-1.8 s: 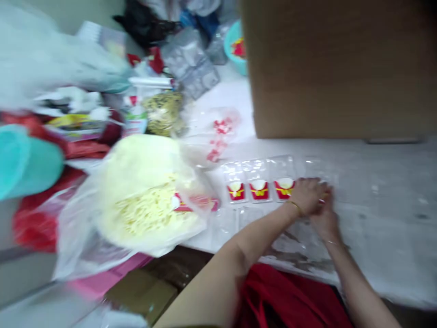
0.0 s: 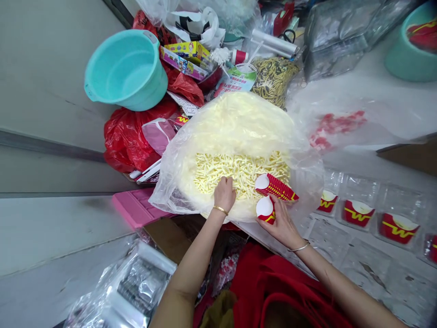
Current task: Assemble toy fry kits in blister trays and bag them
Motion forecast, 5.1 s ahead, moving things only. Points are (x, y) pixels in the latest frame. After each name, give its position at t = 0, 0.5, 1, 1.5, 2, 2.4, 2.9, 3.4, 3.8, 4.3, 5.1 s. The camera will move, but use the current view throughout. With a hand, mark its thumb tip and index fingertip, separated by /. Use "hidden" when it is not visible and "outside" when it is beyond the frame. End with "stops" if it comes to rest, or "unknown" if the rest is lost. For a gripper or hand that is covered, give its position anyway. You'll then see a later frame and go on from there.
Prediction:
red fry carton with yellow W: (266, 210) (258, 194) (255, 193) (251, 194) (249, 194) (255, 197) (251, 195) (251, 194) (258, 194) (254, 193) (260, 192)
handful of pale yellow toy fries: hidden (231, 185) (242, 186) (230, 186) (230, 188) (229, 189) (234, 190) (242, 190) (254, 191) (251, 190) (260, 193)
left hand: (232, 191)/(233, 181) (237, 186)/(232, 188) (246, 190)/(244, 191) (233, 188)/(232, 187) (234, 192)/(233, 190) (233, 192)/(232, 185) (238, 195)/(238, 190) (243, 192)/(244, 187) (254, 196)/(256, 189) (254, 193)/(253, 188) (240, 179)/(237, 178)
right hand: (259, 218)/(270, 195) (251, 205)/(261, 182) (251, 201)/(257, 180) (247, 203)/(249, 184) (247, 203)/(251, 182) (248, 207)/(256, 184) (248, 206)/(254, 183) (248, 203)/(252, 181) (255, 200)/(254, 181) (252, 200)/(256, 181) (256, 202)/(262, 182)

